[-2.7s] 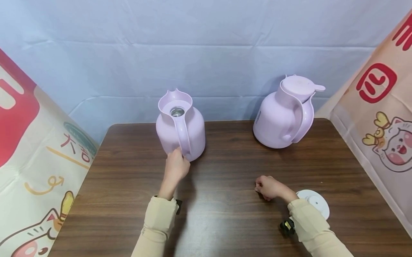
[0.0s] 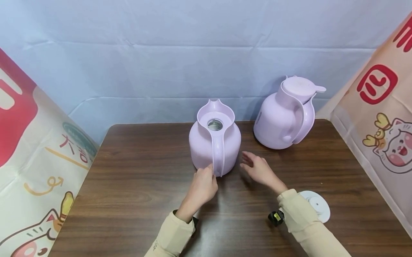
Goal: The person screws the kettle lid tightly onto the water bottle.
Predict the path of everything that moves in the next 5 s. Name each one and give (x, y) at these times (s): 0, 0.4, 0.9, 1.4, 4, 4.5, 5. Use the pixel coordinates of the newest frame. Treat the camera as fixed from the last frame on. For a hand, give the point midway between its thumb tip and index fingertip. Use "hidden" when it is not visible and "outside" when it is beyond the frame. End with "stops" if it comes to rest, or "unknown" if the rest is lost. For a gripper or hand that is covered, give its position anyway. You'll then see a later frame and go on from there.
right hand: (246, 158) (243, 156) (244, 158) (245, 163) (304, 199) stops

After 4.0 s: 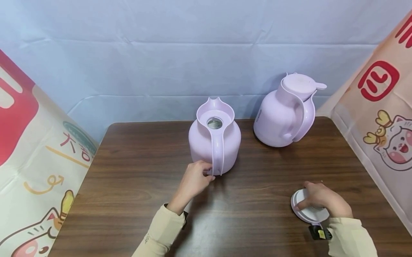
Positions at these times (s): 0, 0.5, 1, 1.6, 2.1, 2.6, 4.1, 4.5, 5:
lilac and white screw lid: (310, 206) (310, 206) (307, 204) (294, 191) (282, 178) (279, 175) (271, 139) (269, 129) (262, 116)
right hand: (304, 197) (305, 198) (303, 195) (295, 183) (285, 173) (281, 168) (276, 133) (273, 123) (268, 110)

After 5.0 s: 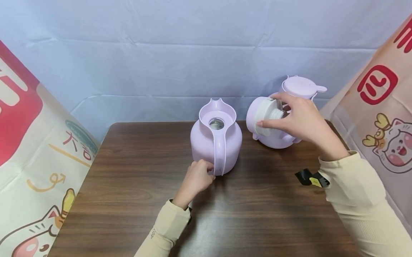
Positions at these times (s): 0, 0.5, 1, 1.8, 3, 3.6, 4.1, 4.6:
lilac and white screw lid: (265, 116) (252, 101) (231, 96) (213, 99) (217, 111) stops
right hand: (270, 111) (260, 97) (241, 93) (222, 98) (230, 111) (229, 114) (230, 113) (230, 108)

